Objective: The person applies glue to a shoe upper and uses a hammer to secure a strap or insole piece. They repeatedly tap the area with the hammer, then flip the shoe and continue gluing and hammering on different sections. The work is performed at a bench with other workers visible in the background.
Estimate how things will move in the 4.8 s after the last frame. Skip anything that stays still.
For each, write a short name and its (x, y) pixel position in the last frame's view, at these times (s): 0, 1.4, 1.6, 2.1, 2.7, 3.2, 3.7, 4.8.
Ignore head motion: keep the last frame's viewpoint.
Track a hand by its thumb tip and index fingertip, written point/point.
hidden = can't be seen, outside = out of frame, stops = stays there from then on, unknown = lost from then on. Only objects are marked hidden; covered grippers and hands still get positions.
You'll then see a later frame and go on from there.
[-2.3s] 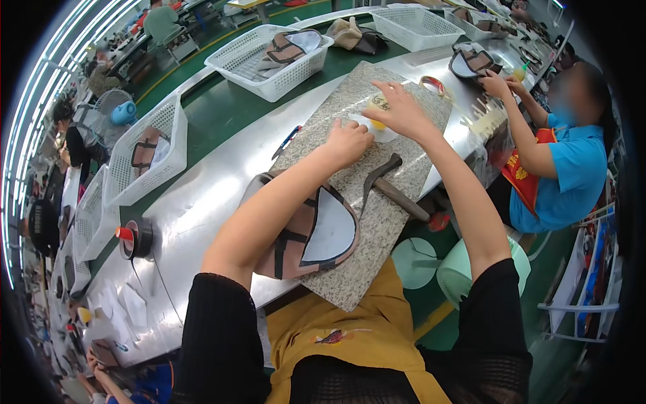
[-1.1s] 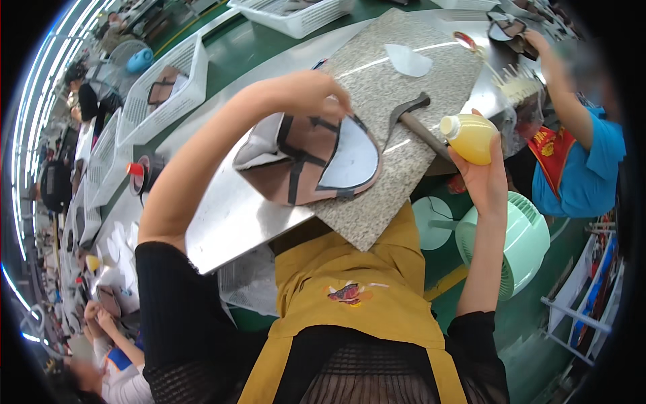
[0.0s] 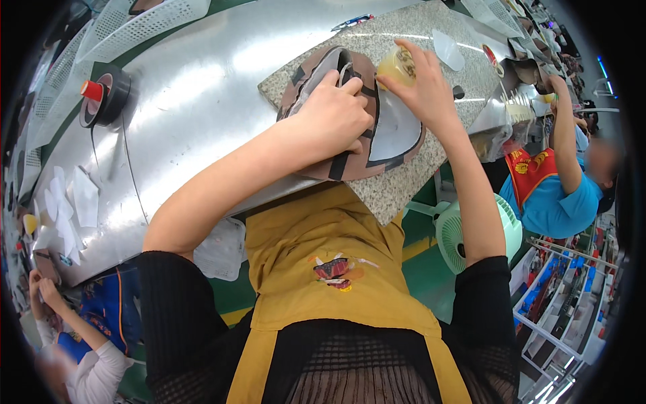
yellow glue bottle: (397, 69) (395, 110) (397, 130) (418, 138) (404, 138) (419, 89) (416, 87) (434, 124)
right hand: (382, 79)/(398, 41) (385, 121)/(397, 76) (385, 141)/(397, 93) (401, 150)/(416, 102) (393, 146)/(401, 99) (407, 100)/(414, 58) (403, 99)/(417, 56) (419, 135)/(429, 90)

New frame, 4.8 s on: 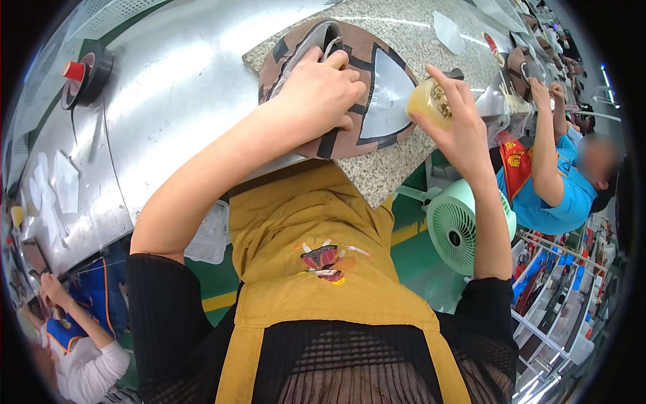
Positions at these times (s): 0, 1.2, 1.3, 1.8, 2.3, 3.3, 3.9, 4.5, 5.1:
yellow glue bottle: (431, 103) (448, 29) (451, 29) (465, 32) (465, 32) (465, 32) (465, 32) (465, 32) hidden
brown shoe upper with black straps: (339, 91) (324, 99) (324, 100) (344, 91) (330, 78) (146, 81) stops
brown shoe upper with black straps: hidden hidden hidden hidden hidden (354, 98) (401, 196) (374, 231) (384, 279)
left hand: (340, 123)/(342, 93) (331, 131)/(340, 97) (333, 130)/(342, 97) (334, 115)/(352, 79) (282, 86)/(279, 69) (203, 83)/(235, 72) (305, 123)/(338, 123) (328, 163)/(340, 155) (384, 274)/(389, 253)
right hand: (415, 113)/(427, 66) (439, 26)/(458, 10) (443, 25)/(462, 10) (454, 98)/(457, 82) (446, 144)/(443, 127) (468, 123)/(459, 123) (476, 233)/(485, 211) (428, 229)/(436, 215) (404, 245)/(391, 234)

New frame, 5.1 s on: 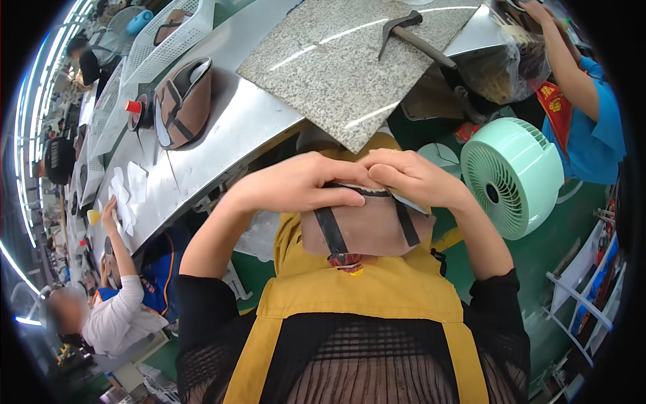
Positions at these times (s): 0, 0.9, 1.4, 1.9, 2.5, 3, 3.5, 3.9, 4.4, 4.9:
brown shoe upper with black straps: (366, 217) (346, 206) (362, 177) (366, 163) (357, 176) (365, 173) (378, 181) (359, 201) (361, 196) (357, 158)
left hand: (356, 205)/(369, 189) (319, 190)/(322, 183) (335, 171)/(339, 155) (363, 139)/(363, 135) (358, 164)/(355, 160) (356, 139)/(370, 151) (359, 179)/(362, 178) (350, 198)/(357, 187) (340, 185)/(342, 173) (330, 141)/(331, 129)
right hand: (379, 175)/(369, 170) (383, 188)/(391, 182) (385, 165)/(389, 161) (387, 138)/(390, 134) (379, 151)/(380, 145) (399, 203)/(406, 196) (432, 180)/(436, 176) (376, 176)/(374, 170) (390, 184)/(393, 180) (388, 139)/(390, 137)

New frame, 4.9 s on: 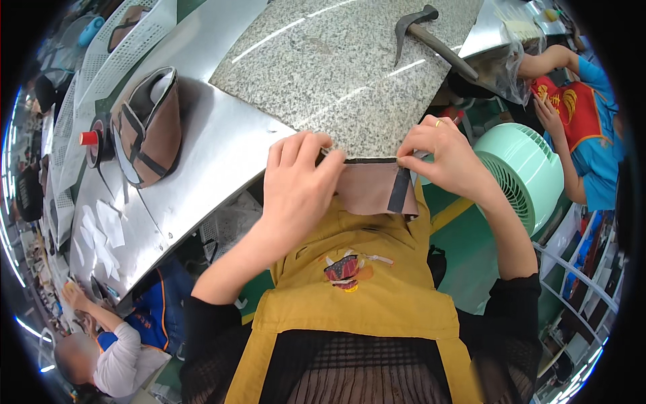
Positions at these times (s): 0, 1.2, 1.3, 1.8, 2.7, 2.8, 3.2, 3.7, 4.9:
brown shoe upper with black straps: (376, 186) (388, 182) (390, 181) (391, 184) (393, 188) (392, 190) (389, 185) (388, 185) (382, 188)
cobbler's hammer: (427, 37) (427, 37) (427, 37) (417, 30) (446, 163) (438, 172) (436, 169) (455, 151) (420, 183)
left hand: (342, 167)/(344, 154) (378, 156)/(381, 147) (374, 159)/(381, 151) (375, 163)/(390, 154) (370, 171)/(385, 158) (373, 168)/(388, 156) (367, 163)/(381, 149) (362, 164)/(381, 155) (357, 168)/(373, 156)
right hand: (407, 161)/(408, 157) (403, 150)/(405, 143) (407, 133)/(412, 121) (421, 34)/(427, 30) (435, 184)/(425, 153) (434, 188)/(422, 157) (431, 176)/(421, 159) (439, 168)/(427, 151) (423, 193)/(410, 163)

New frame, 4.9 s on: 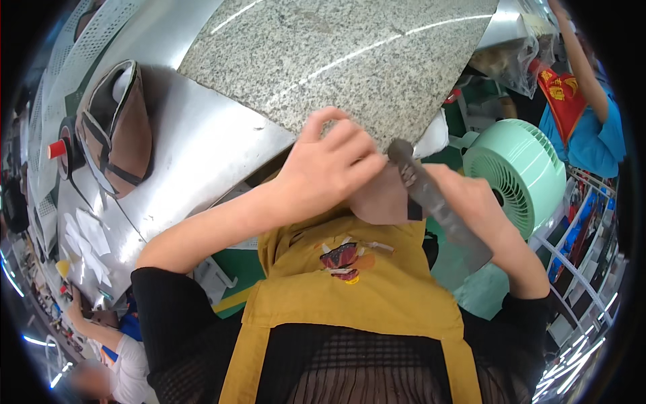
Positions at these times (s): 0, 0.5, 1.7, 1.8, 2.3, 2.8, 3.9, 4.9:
cobbler's hammer: (428, 192) (443, 177) (434, 177) (422, 187) (412, 189) (417, 183) (436, 186) (436, 179)
left hand: (357, 167)/(377, 157) (351, 168)/(373, 159) (339, 170)/(356, 164) (339, 171)/(356, 164) (336, 172)/(348, 167) (336, 172)/(346, 166) (340, 170)/(354, 161) (337, 172)/(348, 165)
right hand: (430, 202)/(419, 170) (437, 193)/(423, 162) (428, 193)/(413, 162) (421, 201)/(407, 164) (414, 197)/(400, 170) (409, 200)/(394, 167) (424, 209)/(411, 174) (408, 210)/(400, 172)

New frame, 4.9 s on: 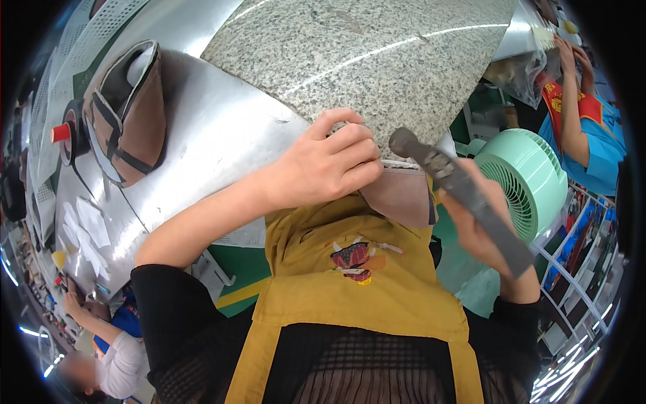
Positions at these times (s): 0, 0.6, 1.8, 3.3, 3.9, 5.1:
brown shoe upper with black straps: (399, 195) (409, 215) (413, 185) (414, 180) (408, 188) (402, 187)
cobbler's hammer: (454, 182) (428, 186) (472, 165) (484, 166) (451, 180) (444, 173)
left hand: (358, 172)/(370, 165) (378, 203)/(377, 192) (385, 161)/(403, 150) (371, 168)/(393, 154) (364, 168)/(388, 154) (356, 166)/(371, 158)
right hand: (426, 211)/(421, 174) (406, 207)/(405, 181) (459, 178)/(454, 153) (457, 195)/(443, 156) (457, 196)/(438, 162) (438, 196)/(427, 162)

